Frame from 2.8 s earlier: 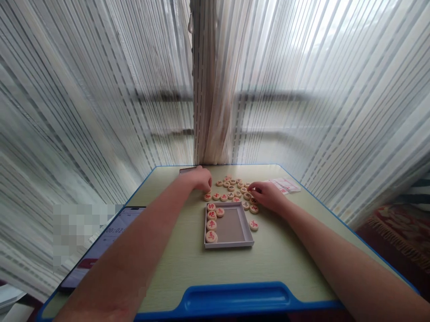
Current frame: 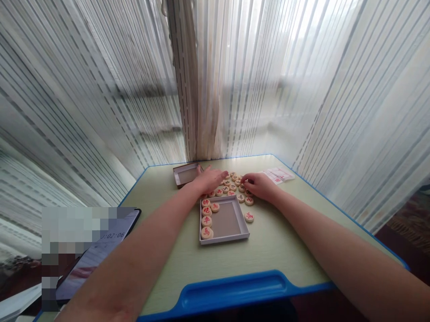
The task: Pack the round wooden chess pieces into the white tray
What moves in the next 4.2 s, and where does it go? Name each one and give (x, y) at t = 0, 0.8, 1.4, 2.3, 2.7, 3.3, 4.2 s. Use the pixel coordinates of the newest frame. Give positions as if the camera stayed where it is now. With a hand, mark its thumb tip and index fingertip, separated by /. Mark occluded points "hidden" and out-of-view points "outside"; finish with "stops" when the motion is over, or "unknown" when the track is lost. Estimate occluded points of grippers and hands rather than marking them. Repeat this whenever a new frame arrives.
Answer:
left hand: (226, 171)/(225, 175) (223, 172)/(220, 179) (222, 168)/(220, 176) (211, 165)/(212, 171) (228, 174)/(221, 181) (208, 185)/(208, 198) (207, 212)/(211, 212)
right hand: (246, 182)/(241, 184) (246, 183)/(241, 184) (246, 182)/(241, 184) (246, 181)/(241, 183) (234, 186)/(233, 188) (231, 198)/(228, 201) (231, 199)/(229, 201)

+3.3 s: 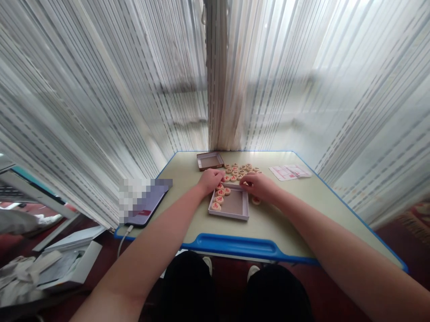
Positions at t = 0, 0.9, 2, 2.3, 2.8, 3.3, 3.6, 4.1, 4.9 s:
left hand: (226, 171)/(224, 182) (223, 191)/(225, 192) (220, 194)/(222, 194) (216, 206)/(219, 201) (217, 207)/(221, 206) (217, 202)/(221, 201) (217, 202)/(222, 199) (221, 194)/(225, 191) (226, 171)/(229, 178)
right hand: (244, 184)/(241, 187) (244, 185)/(242, 187) (244, 184)/(242, 187) (244, 184)/(242, 186) (244, 185)/(242, 187) (244, 184)/(242, 187) (244, 184)/(242, 186) (250, 174)/(247, 172) (269, 174)/(261, 173)

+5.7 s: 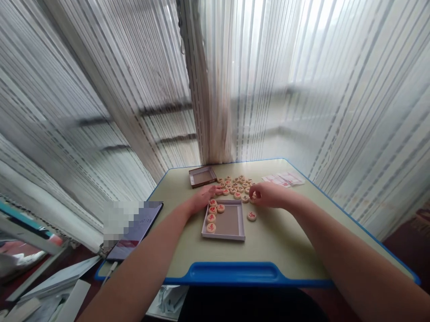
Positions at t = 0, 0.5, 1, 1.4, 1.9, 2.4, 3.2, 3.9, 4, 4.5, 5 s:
round wooden chess piece with red character: (253, 199) (252, 188) (247, 184) (246, 185) (222, 205) (221, 204) (222, 205) (222, 206) (222, 206) stops
left hand: (217, 185)/(226, 192) (215, 184)/(219, 193) (217, 186)/(220, 193) (212, 179)/(219, 190) (211, 177)/(219, 189) (212, 179)/(219, 191) stops
right hand: (256, 201)/(251, 199) (253, 192)/(251, 189) (246, 185)/(245, 184) (245, 187)/(244, 185) (223, 206)/(224, 200) (224, 207)/(223, 206) (224, 210)/(221, 203) (223, 211)/(221, 200) (222, 211)/(221, 199) (221, 207)/(221, 202) (220, 207)/(220, 203)

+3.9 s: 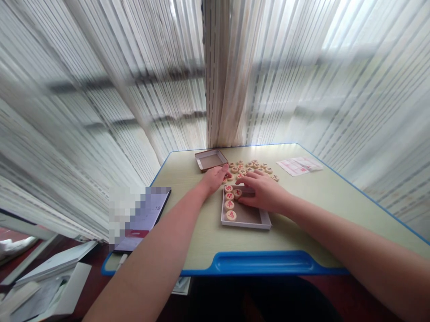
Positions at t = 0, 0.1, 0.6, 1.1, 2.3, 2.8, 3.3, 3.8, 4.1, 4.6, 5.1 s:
left hand: (228, 163)/(231, 177) (229, 163)/(231, 177) (229, 164)/(231, 177) (230, 164)/(231, 177) (227, 181)/(234, 179) (226, 182)/(234, 179) (228, 188)/(236, 179) (225, 185)/(235, 179) (225, 184)/(235, 178) stops
right hand: (240, 198)/(237, 186) (240, 198)/(237, 185) (238, 193)/(238, 189) (238, 193)/(236, 189) (239, 187)/(239, 188) (248, 178)/(248, 180) (247, 185)/(245, 185) (243, 193)/(238, 191) (243, 193)/(237, 192) (243, 192)/(238, 191) (243, 201)/(234, 198)

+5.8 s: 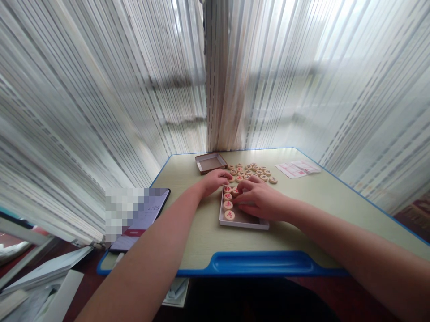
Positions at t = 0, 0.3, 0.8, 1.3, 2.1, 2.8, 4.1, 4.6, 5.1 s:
round wooden chess piece with red character: hidden hidden hidden hidden hidden hidden (221, 168) (245, 175) (250, 185)
left hand: (227, 183)/(234, 180) (227, 183)/(234, 180) (227, 183)/(234, 180) (227, 184)/(234, 180) (228, 185)/(234, 179) (221, 176)/(224, 178) (225, 172)/(224, 166) (245, 176)/(242, 167) (228, 163)/(228, 166)
right hand: (240, 206)/(232, 204) (240, 205)/(231, 203) (240, 210)/(234, 210) (239, 212)/(232, 214) (240, 217)/(232, 222) (259, 189)/(252, 190) (254, 179)/(250, 182) (247, 182)/(242, 172) (251, 188)/(249, 184)

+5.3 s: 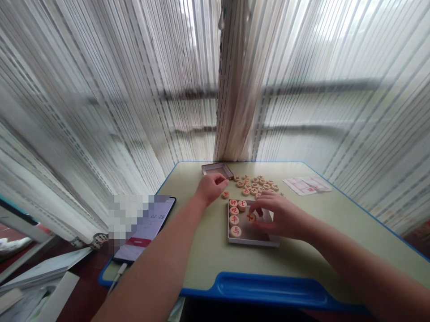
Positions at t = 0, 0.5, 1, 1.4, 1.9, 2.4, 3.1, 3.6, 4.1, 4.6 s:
round wooden chess piece with red character: (251, 216) (244, 218) stops
round wooden chess piece with red character: (280, 221) (280, 221) (280, 221) (280, 221) (280, 221) (280, 221) (280, 221) (277, 213) (270, 206) (249, 212)
left hand: (228, 181)/(227, 184) (229, 191)/(230, 193) (230, 195)/(229, 199) (229, 195)/(229, 200) (230, 195)/(228, 201) (227, 192)/(228, 194) (223, 196)/(230, 192) (221, 193)/(228, 192) (220, 189)/(228, 189) (221, 188)/(229, 185)
right hand: (255, 219)/(250, 214) (248, 221)/(245, 215) (247, 219)/(246, 220) (246, 219)/(243, 217) (247, 217)/(243, 218) (251, 211)/(249, 212) (274, 207)/(276, 210) (276, 213)/(272, 211) (266, 204)/(269, 205) (251, 215)/(247, 209)

